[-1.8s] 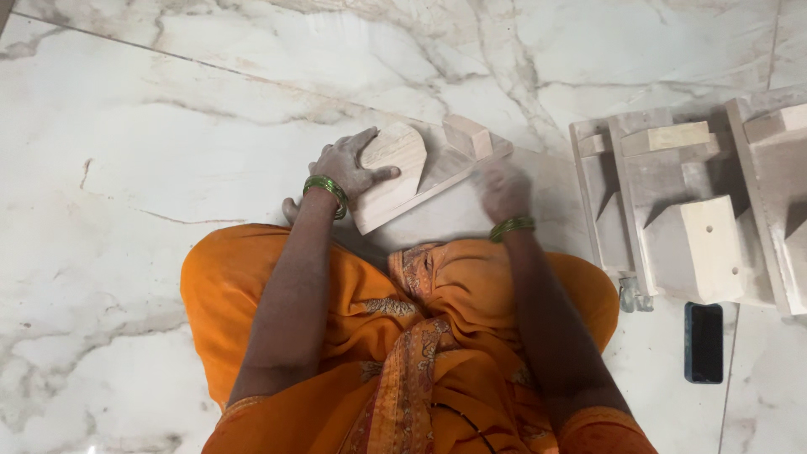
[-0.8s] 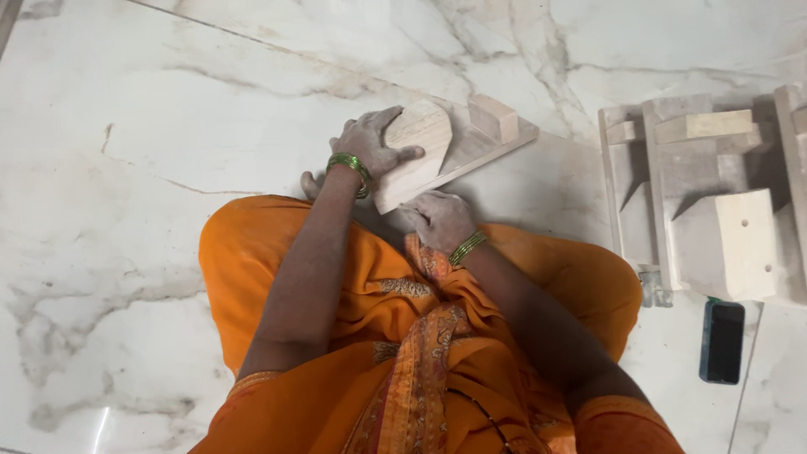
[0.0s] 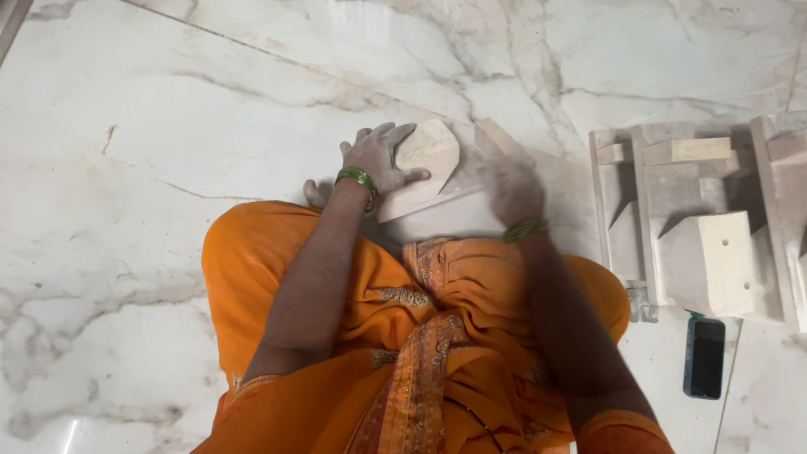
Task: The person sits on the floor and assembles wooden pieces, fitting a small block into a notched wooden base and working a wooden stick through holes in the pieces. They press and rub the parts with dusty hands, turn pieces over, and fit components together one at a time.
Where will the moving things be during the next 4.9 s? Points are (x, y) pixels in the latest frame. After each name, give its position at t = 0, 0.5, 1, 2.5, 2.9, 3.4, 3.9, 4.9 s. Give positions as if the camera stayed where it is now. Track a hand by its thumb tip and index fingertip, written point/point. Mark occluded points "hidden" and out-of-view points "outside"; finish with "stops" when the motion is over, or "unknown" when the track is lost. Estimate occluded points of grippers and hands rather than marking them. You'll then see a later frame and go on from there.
pale wooden base with attached blocks: (448, 166) (437, 156) (407, 145) (411, 140) stops
small folded piece of sandpaper: hidden hidden (495, 169) hidden hidden hidden (498, 187) hidden
left hand: (428, 182)/(411, 127) (400, 184)/(414, 134) (386, 172)/(409, 118) (437, 184)/(416, 112) (435, 188)/(415, 111) (434, 188)/(414, 111) (437, 177)/(423, 115) (451, 211)/(458, 171)
right hand: (482, 166)/(489, 166) (513, 147)/(519, 149) (487, 164)/(496, 166) (476, 206)/(481, 191) (479, 197)/(475, 199) (477, 200)/(486, 190) (494, 184)/(498, 184) (476, 216)/(479, 200)

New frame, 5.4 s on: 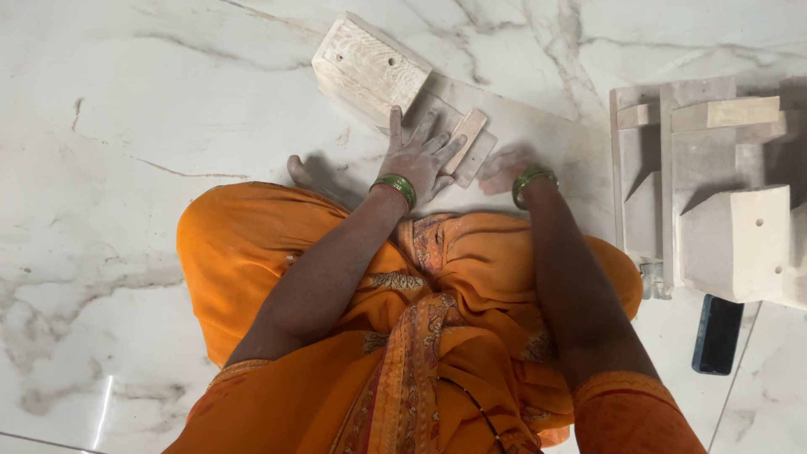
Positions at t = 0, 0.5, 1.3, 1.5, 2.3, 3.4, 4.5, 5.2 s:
pale wooden base with attached blocks: (407, 102) (406, 100) (401, 101) (397, 105) (406, 133) (463, 136) (467, 128) (497, 96)
small folded piece of sandpaper: hidden hidden (487, 143) (482, 150) (511, 108) hidden hidden (549, 92)
left hand: (453, 182)/(463, 138) (454, 181)/(463, 136) (443, 172)/(457, 124) (445, 179)/(446, 121) (429, 173)/(434, 152) (490, 145)/(466, 101) (479, 133)/(468, 98) (515, 102)/(494, 55)
right hand: (479, 183)/(484, 163) (478, 167)/(480, 163) (485, 149)/(491, 139) (479, 148)/(482, 144) (515, 106)/(516, 100) (487, 126)/(484, 108) (465, 148)/(466, 132) (552, 116)/(557, 100)

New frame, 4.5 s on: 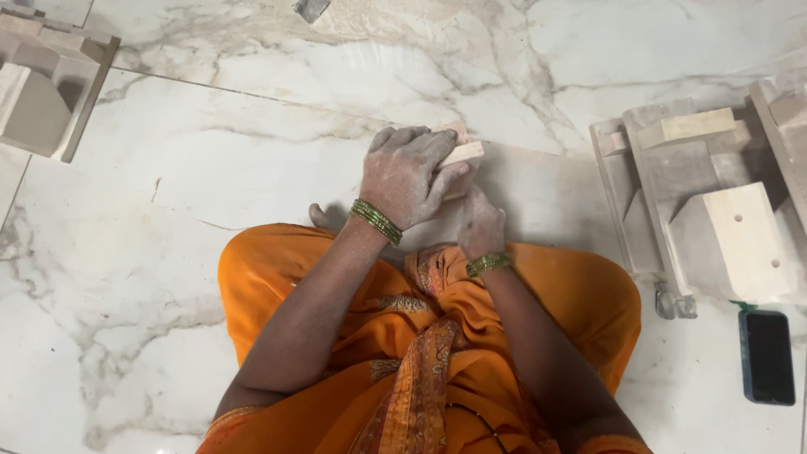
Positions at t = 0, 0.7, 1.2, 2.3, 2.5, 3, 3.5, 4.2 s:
pale wooden base with attached blocks: (454, 164) (478, 136) (480, 136) (486, 129) (489, 131) (488, 127) (483, 125) (433, 163)
left hand: (463, 166)/(453, 140) (491, 138)/(473, 106) (490, 134)/(472, 102) (503, 130)/(481, 94) (508, 136)/(482, 98) (511, 132)/(484, 91) (505, 129)/(480, 91) (435, 141)/(430, 127)
right hand: (468, 188)/(469, 176) (527, 146)/(529, 133) (501, 168)/(504, 164) (479, 187)/(483, 182) (511, 160)/(516, 162) (471, 187)/(477, 188) (430, 199)/(432, 191) (501, 170)/(502, 159)

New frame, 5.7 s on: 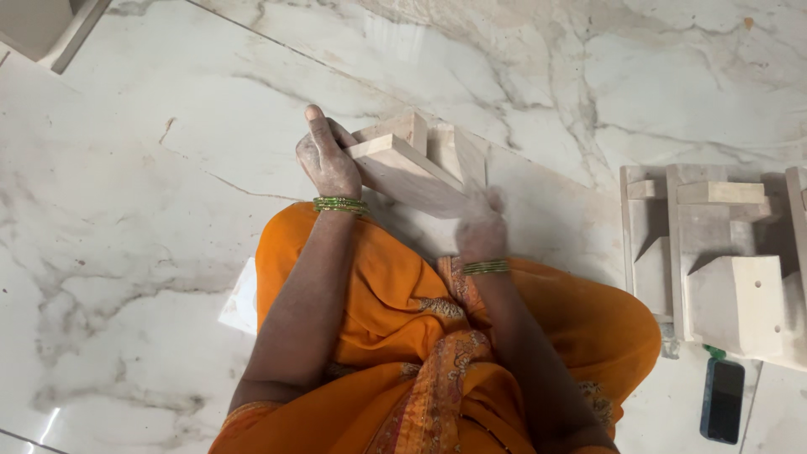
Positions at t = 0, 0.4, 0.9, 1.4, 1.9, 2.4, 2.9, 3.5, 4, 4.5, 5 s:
pale wooden base with attached blocks: (416, 164) (418, 167) (446, 172) (438, 163) (428, 149) (421, 147) (443, 167) (435, 167) (430, 164) stops
small folded piece of sandpaper: hidden hidden (508, 192) hidden hidden hidden (515, 185) (476, 199) (482, 202) (489, 206) hidden
left hand: (308, 108)/(348, 149) (311, 112)/(354, 144) (437, 164)/(406, 155) (415, 144)/(391, 130) (384, 119)/(363, 109) (374, 114)/(352, 109) (406, 139)/(385, 152) (370, 121)/(365, 152) (361, 120)/(361, 148) (362, 122)/(359, 153) (355, 124)/(353, 158)
right hand: (478, 209)/(477, 192) (486, 214)/(481, 177) (507, 190)/(510, 178) (489, 196)/(488, 159) (458, 166)/(446, 139) (434, 159)/(435, 134) (516, 188)/(515, 180) (483, 209)/(480, 197) (470, 202)/(462, 176) (489, 210)/(488, 205) (425, 182)/(423, 159)

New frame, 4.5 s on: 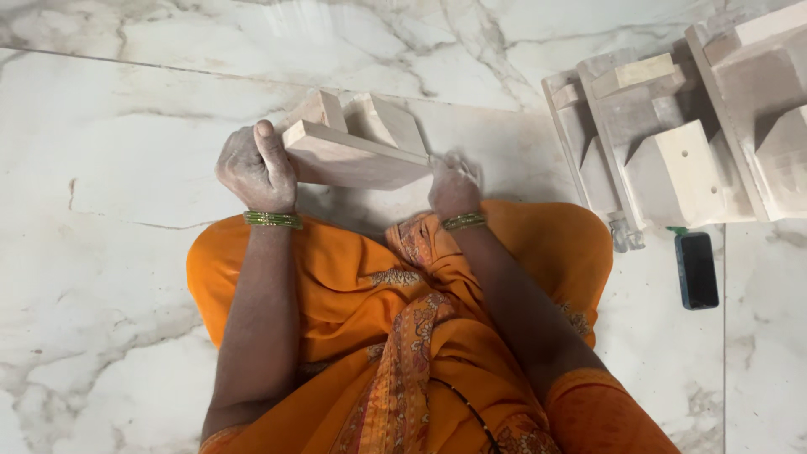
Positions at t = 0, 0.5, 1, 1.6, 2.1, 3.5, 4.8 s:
left hand: (259, 122)/(274, 153) (254, 126)/(271, 160) (255, 127)/(274, 157) (249, 124)/(268, 156) (253, 126)/(270, 159) (252, 126)/(270, 158) (242, 130)/(262, 162)
right hand: (438, 166)/(436, 161) (352, 160)/(340, 138) (409, 163)/(398, 144) (400, 160)/(389, 143) (444, 181)/(438, 168) (440, 165)/(417, 150) (391, 161)/(367, 140)

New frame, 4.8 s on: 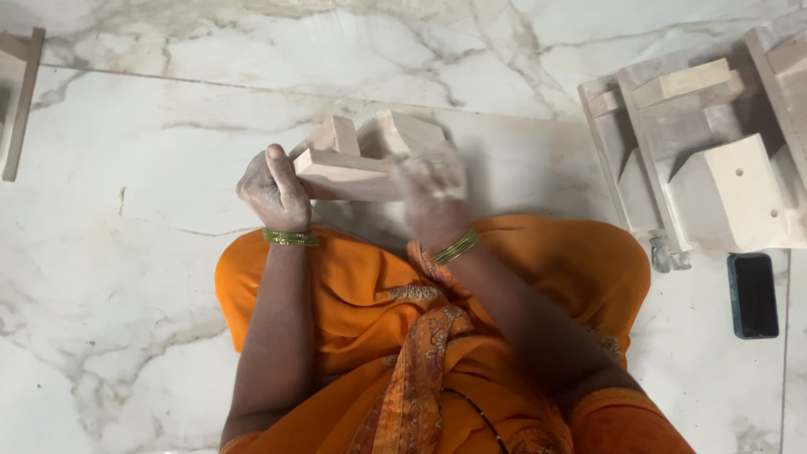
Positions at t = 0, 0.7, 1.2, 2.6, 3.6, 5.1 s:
pale wooden base with attached blocks: (368, 159) (362, 158) (400, 134) (376, 136) (372, 143) (378, 143)
small folded piece of sandpaper: hidden (453, 167) (479, 150) (451, 166) (445, 166) hidden
left hand: (269, 145)/(289, 174) (268, 127)/(270, 150) (415, 148)/(393, 157) (303, 131)/(301, 156) (310, 113)/(301, 146) (324, 117)/(310, 145)
right hand: (415, 172)/(392, 151) (458, 164)/(453, 157) (474, 152)/(474, 143) (458, 163)/(450, 159) (442, 170)/(452, 164) (448, 177)/(456, 174)

